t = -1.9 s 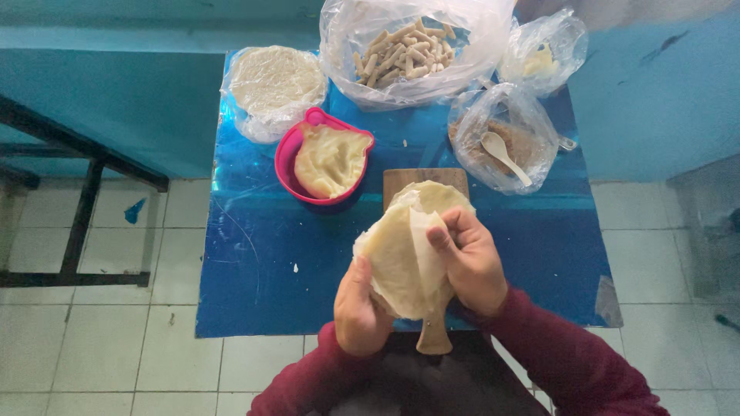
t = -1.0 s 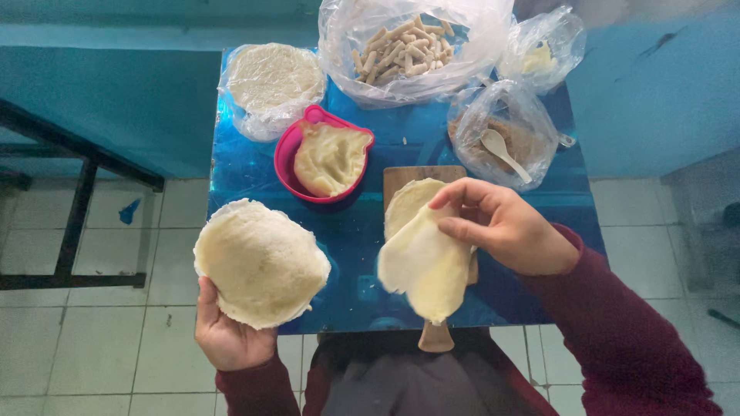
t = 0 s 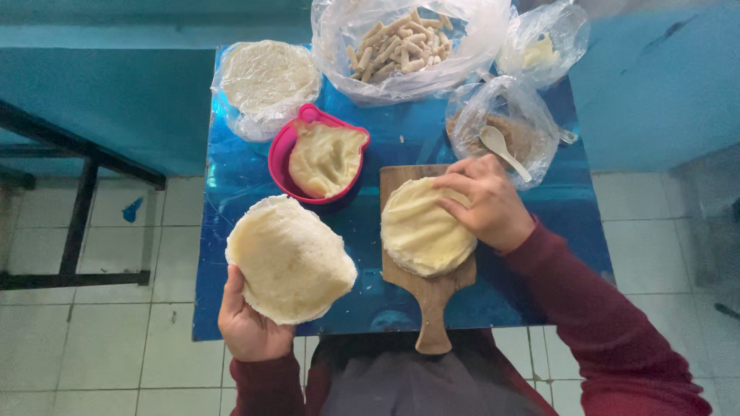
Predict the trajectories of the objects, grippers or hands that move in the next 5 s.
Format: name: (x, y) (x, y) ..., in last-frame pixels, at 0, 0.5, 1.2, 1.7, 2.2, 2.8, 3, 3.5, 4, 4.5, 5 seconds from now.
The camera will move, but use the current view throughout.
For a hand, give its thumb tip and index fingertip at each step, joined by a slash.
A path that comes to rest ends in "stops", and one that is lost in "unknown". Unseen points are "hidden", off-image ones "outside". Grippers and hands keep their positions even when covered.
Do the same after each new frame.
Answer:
stack of thin round pastry wrappers: (289, 259) (304, 258) (341, 234) (379, 235) (391, 243) (390, 254) (392, 247) (399, 254) (410, 251) (411, 253) (401, 267)
left hand: (230, 269)/(259, 234) (239, 265)/(273, 231) (283, 253)/(315, 214) (336, 265)/(383, 232) (347, 284)/(384, 224) (382, 273)/(400, 249) (392, 279)/(399, 246) (397, 280)/(409, 252) (392, 295)/(394, 264) (395, 292)/(405, 274) (387, 283)/(398, 273)
right hand: (439, 203)/(435, 186) (419, 252)/(426, 240) (422, 273)/(423, 259) (388, 302)/(392, 283) (396, 294)/(400, 275) (414, 261)/(404, 253) (409, 282)/(403, 256) (424, 275)/(412, 270) (406, 295)/(403, 288) (412, 289)/(406, 283) (433, 275)/(438, 278)

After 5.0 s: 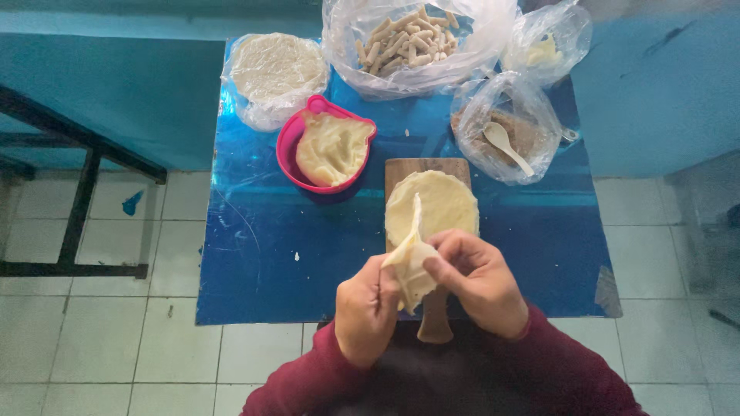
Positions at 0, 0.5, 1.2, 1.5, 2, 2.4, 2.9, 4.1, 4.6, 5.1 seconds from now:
stack of thin round pastry wrappers: (405, 254) (395, 250) (273, 240) (293, 238) (315, 236) (340, 233) (382, 220) (379, 237) (377, 245) (304, 246)
thin round pastry wrapper: (421, 266) (420, 253) (480, 211) (417, 225) (431, 211) (434, 201) stops
thin round pastry wrapper: hidden hidden hidden hidden hidden hidden hidden (400, 222) (411, 231) (472, 218)
left hand: (391, 269)/(402, 260) (369, 265)/(390, 266) (237, 266)/(252, 221) (248, 258)/(271, 221) (267, 249)/(293, 215) (300, 246)/(325, 214) (370, 248)/(391, 241) (376, 251)/(391, 232) (359, 255)/(376, 231) (248, 267)/(270, 231)
right hand: (436, 263)/(441, 266) (443, 244)/(412, 236) (491, 206)/(477, 202) (442, 208)/(427, 201) (443, 207)/(435, 178) (448, 209)/(447, 167) (398, 269)/(403, 253) (422, 233)/(422, 219) (438, 217)/(422, 218) (514, 176)/(499, 180)

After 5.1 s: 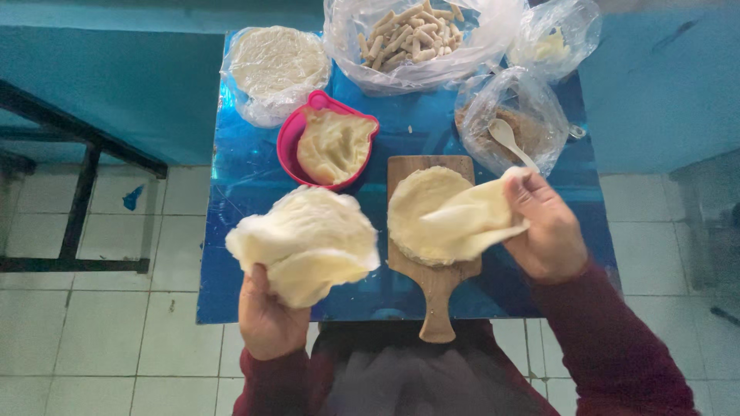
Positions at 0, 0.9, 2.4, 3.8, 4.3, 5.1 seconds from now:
stack of thin round pastry wrappers: (305, 245) (289, 243) (384, 220) (389, 243) (391, 235) (400, 253)
thin round pastry wrapper: (476, 217) (434, 216) (438, 207) stops
left hand: (248, 266)/(270, 229) (246, 264)/(264, 227) (370, 250)/(387, 220) (384, 273)/(335, 217) (398, 280)/(346, 229) (384, 292)/(351, 213)
right hand: (520, 175)/(504, 179) (451, 201)/(422, 184) (402, 276)/(405, 260) (419, 262)/(414, 258) (408, 278)/(411, 259) (431, 267)/(423, 253)

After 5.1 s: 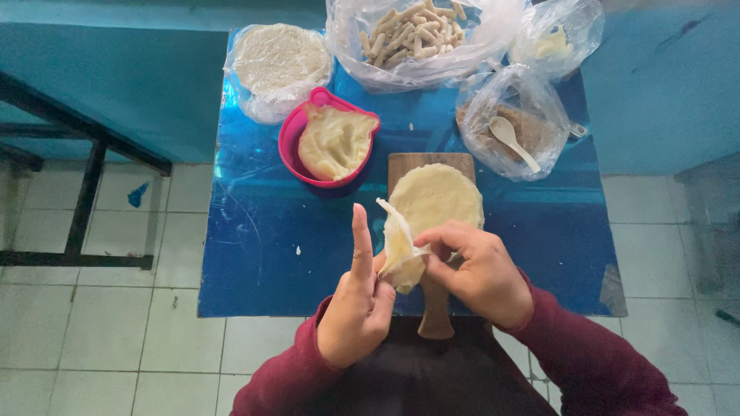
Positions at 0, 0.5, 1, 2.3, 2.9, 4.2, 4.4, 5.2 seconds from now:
stack of thin round pastry wrappers: (400, 248) (394, 244) (404, 242) (422, 194) (416, 196) (400, 195) (414, 208) (330, 137)
thin round pastry wrapper: hidden hidden hidden hidden hidden (453, 192) (441, 194) (509, 171)
left hand: (384, 286)/(351, 208) (382, 264)/(385, 212) (385, 251)/(396, 220) (392, 176)/(411, 165) (398, 185)/(415, 186) (384, 174)/(405, 174) (419, 202)/(417, 184) (294, 121)/(313, 94)
right hand: (430, 263)/(422, 249) (422, 248)/(410, 243) (422, 237)/(416, 227) (457, 170)/(453, 171) (428, 188)/(442, 178) (459, 167)/(460, 169) (442, 186)/(440, 182) (510, 175)/(500, 167)

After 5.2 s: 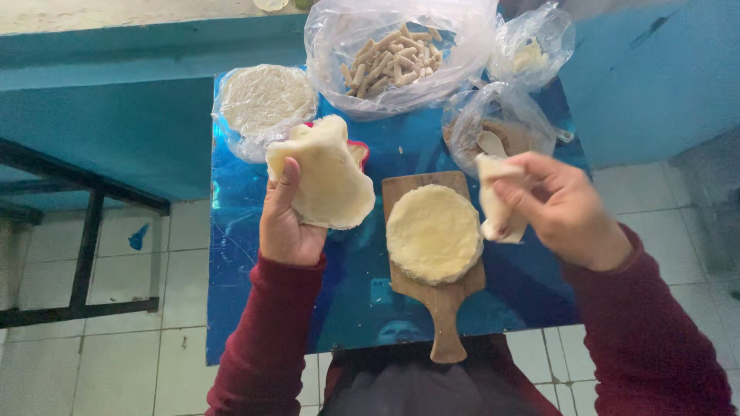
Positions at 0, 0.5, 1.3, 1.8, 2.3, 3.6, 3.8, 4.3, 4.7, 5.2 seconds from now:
stack of thin round pastry wrappers: (323, 174) (343, 182) (347, 187) (358, 179) (404, 192) (333, 173) (342, 176) (346, 180) (356, 179) (364, 181)
thin round pastry wrapper: (499, 199) (430, 231) (431, 234) (435, 231) (437, 248) (437, 248) hidden hidden hidden hidden
thin round pastry wrapper: hidden hidden hidden hidden hidden (462, 208) (434, 243) (436, 231) stops
left hand: (286, 165)/(302, 135) (306, 165)/(319, 142) (311, 165)/(321, 145) (328, 168)/(351, 147) (365, 198)/(409, 176) (305, 177)/(314, 137) (309, 177)/(315, 138) (314, 183)/(319, 146) (329, 182)/(340, 152) (339, 182)/(345, 151)
right hand: (503, 192)/(493, 185) (435, 206)/(430, 200) (432, 212)/(425, 203) (444, 220)/(440, 191) (409, 243)/(413, 223) (471, 195)/(467, 190) (436, 207)/(431, 205) (435, 206)/(426, 197) (435, 217)/(430, 198) (404, 261)/(411, 253)

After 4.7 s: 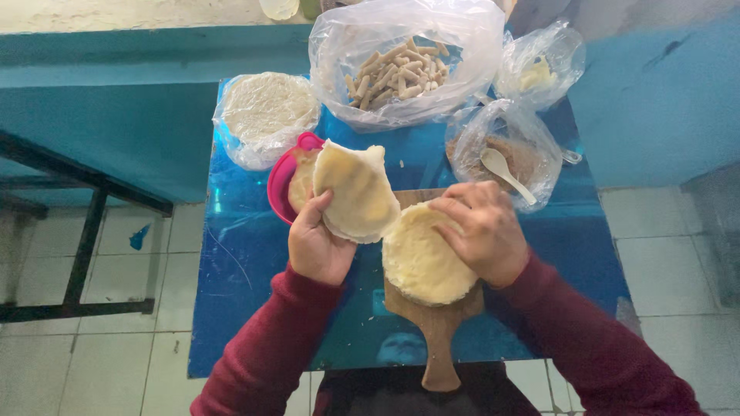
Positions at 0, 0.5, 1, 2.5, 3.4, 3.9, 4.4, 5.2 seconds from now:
stack of thin round pastry wrappers: (354, 192) (361, 194) (412, 211) (411, 228) (392, 229) (332, 189) (324, 185) (346, 192)
thin round pastry wrapper: (430, 252) (430, 248) (432, 272) (432, 272) (432, 272) (432, 272) hidden hidden
thin round pastry wrapper: hidden hidden hidden (424, 227) (442, 225) (476, 203) (421, 278) (432, 252)
left hand: (326, 194)/(339, 164) (335, 195)/(345, 163) (378, 232)/(415, 189) (414, 239)/(415, 231) (354, 206)/(386, 190) (283, 179)/(313, 147) (277, 175)/(311, 143) (297, 177)/(336, 150)
right hand: (433, 235)/(429, 215) (400, 280)/(407, 272) (405, 263)/(416, 241) (433, 239)/(429, 231) (469, 192)/(461, 198) (520, 165)/(510, 169) (433, 234)/(428, 230) (432, 222)/(437, 206)

